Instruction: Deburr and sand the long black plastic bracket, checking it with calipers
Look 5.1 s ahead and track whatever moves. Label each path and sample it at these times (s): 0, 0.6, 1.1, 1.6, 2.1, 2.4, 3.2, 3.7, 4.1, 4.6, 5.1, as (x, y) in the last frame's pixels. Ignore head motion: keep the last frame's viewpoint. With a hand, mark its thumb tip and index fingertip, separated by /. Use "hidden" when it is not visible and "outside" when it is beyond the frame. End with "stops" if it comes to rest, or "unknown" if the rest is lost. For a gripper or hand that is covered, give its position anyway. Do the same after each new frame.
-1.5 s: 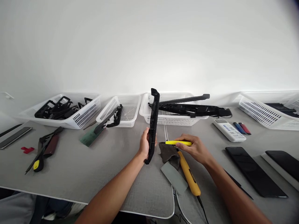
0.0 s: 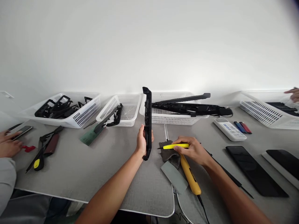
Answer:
long black plastic bracket: (148, 123) (147, 123) (149, 123) (148, 122) (148, 122) (149, 123) (160, 166) (161, 169) (158, 170) (156, 167) (152, 166)
yellow utility knife: (175, 146) (175, 147) (175, 145) (174, 146) (175, 148) (176, 146) (184, 128) (183, 130) (184, 130) (185, 130) (179, 137)
left hand: (144, 122)/(149, 132) (144, 122)/(149, 132) (146, 123)/(151, 132) (144, 122)/(151, 131) (145, 123)/(152, 131) (146, 123)/(152, 131) (160, 130)/(162, 132) (166, 135)/(163, 136) (166, 136)/(164, 137) (161, 130)/(160, 130) (152, 126)/(150, 127)
right hand: (173, 146)/(171, 147) (173, 148)/(172, 149) (173, 146)/(171, 147) (172, 147)/(171, 148) (172, 149)/(171, 149) (174, 145)/(175, 150) (188, 128)/(184, 133) (186, 129)/(183, 133) (187, 129)/(185, 135) (187, 129)/(186, 135) (180, 137)/(178, 139)

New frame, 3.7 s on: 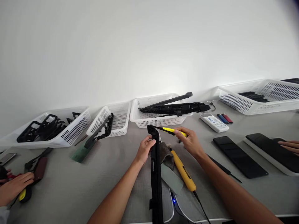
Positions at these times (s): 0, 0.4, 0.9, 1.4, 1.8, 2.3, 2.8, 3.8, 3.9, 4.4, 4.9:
long black plastic bracket: (156, 174) (154, 176) (151, 173) (149, 172) (150, 174) (150, 174) (148, 172) (145, 133) (145, 132) (146, 133) (142, 131)
yellow utility knife: (172, 131) (172, 131) (173, 132) (169, 139) (168, 140) (167, 152) (167, 149) (168, 142) (166, 142) (167, 139) (167, 150)
left hand: (157, 139)/(155, 141) (157, 140)/(156, 141) (151, 135)/(151, 134) (143, 132)/(143, 133) (145, 132)/(144, 134) (143, 132)/(141, 137) (140, 130)/(144, 135) (139, 131)/(149, 137) (139, 130)/(148, 137) (141, 130)/(150, 135) (136, 129)/(146, 132)
right hand: (174, 130)/(173, 134) (174, 130)/(175, 136) (175, 130)/(176, 135) (169, 138)/(169, 141) (168, 141)/(168, 143) (170, 149)/(174, 153) (169, 147)/(173, 151) (168, 142)/(166, 143) (167, 142)/(165, 142) (168, 139)/(166, 139) (168, 150)/(166, 151)

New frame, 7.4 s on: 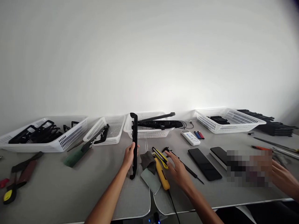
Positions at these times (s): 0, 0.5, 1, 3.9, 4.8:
long black plastic bracket: (135, 145) (136, 148) (134, 149) (141, 160) (141, 166)
yellow utility knife: (161, 157) (154, 161) stops
grey and white sanding sponge: (151, 181) (150, 176) (139, 167) (146, 141) (151, 133)
left hand: (135, 142)/(138, 148) (133, 144)/(140, 148) (131, 143)/(136, 155) (141, 148)/(144, 148) (141, 152)/(144, 150)
right hand: (167, 162)/(163, 153) (156, 173)/(151, 171) (143, 161)/(141, 162) (145, 142)/(146, 138) (150, 132)/(150, 129)

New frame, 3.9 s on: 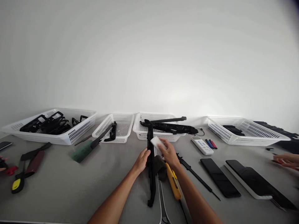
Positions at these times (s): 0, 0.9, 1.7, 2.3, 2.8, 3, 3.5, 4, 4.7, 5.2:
long black plastic bracket: (151, 163) (152, 170) (147, 172) (144, 174) (141, 174) (145, 174) (147, 176) (147, 177) stops
grey and white sanding sponge: (157, 143) (163, 135) (158, 140) (155, 145) (161, 137) (156, 141) (159, 140) (160, 135) (155, 138) (160, 135)
left hand: (152, 150)/(154, 151) (151, 155)/(154, 152) (152, 152)/(153, 148) (151, 154)/(154, 147) (148, 148)/(149, 146) (150, 150)/(149, 149) (150, 152)/(152, 148) (151, 155)/(154, 148) (154, 159)/(157, 153) (154, 158)/(158, 152)
right hand: (157, 144)/(156, 140) (163, 135)/(161, 131) (157, 141)/(155, 139) (160, 140)/(160, 136) (161, 138)/(159, 135) (159, 139)/(157, 137) (157, 141)/(155, 139) (162, 135)/(161, 132) (156, 136)/(154, 135) (162, 135)/(160, 134)

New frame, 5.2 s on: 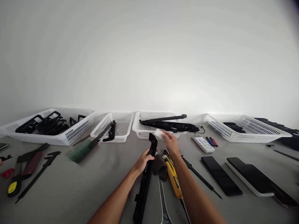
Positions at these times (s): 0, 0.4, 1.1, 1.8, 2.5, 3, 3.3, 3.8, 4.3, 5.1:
long black plastic bracket: (145, 179) (145, 179) (149, 164) (148, 165) (147, 160) (151, 159) (151, 159) (152, 160) (148, 159) (148, 159)
grey and white sanding sponge: (160, 134) (160, 134) (159, 145) (156, 148) (157, 147) (157, 147) (158, 147) (157, 145) (160, 145) (152, 153)
left hand: (154, 158)/(158, 152) (154, 159)/(158, 152) (154, 155)/(154, 147) (150, 153)/(150, 148) (147, 147)/(148, 141) (150, 147)/(152, 145) (149, 146)/(151, 145) (150, 147)/(152, 150) (148, 146)/(149, 146) (149, 148)/(148, 152)
right hand: (162, 135)/(160, 133) (162, 133)/(161, 132) (158, 149)/(158, 139) (154, 151)/(156, 145) (155, 152)/(157, 145) (156, 150)/(158, 145) (156, 151)/(157, 145) (155, 148)/(156, 141) (156, 148)/(157, 139) (153, 157)/(151, 146)

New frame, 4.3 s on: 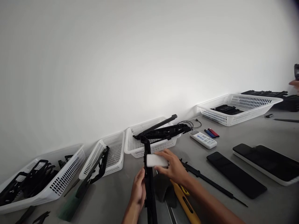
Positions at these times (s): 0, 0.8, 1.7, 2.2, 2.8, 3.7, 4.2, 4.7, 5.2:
long black plastic bracket: (149, 184) (150, 184) (148, 178) (150, 164) (147, 166) (149, 164) (148, 163) (148, 160) (151, 147)
grey and white sanding sponge: (157, 161) (152, 174) (152, 167) (156, 157) (155, 164) (160, 168) (154, 165) (153, 172) (156, 157)
left hand: (145, 168)/(147, 166) (147, 170)/(148, 174) (143, 168)/(148, 172) (148, 169)/(152, 171) (147, 169)/(149, 172) (148, 169)/(151, 172) (149, 170)/(150, 170) (143, 167)/(150, 172) (149, 170)/(155, 172)
right hand: (154, 167)/(153, 155) (154, 180)/(149, 166) (152, 175)/(148, 161) (156, 164)/(154, 153) (158, 170)/(156, 161) (163, 165)/(159, 166) (158, 162)/(156, 161) (155, 164)/(153, 165) (158, 157)/(157, 157)

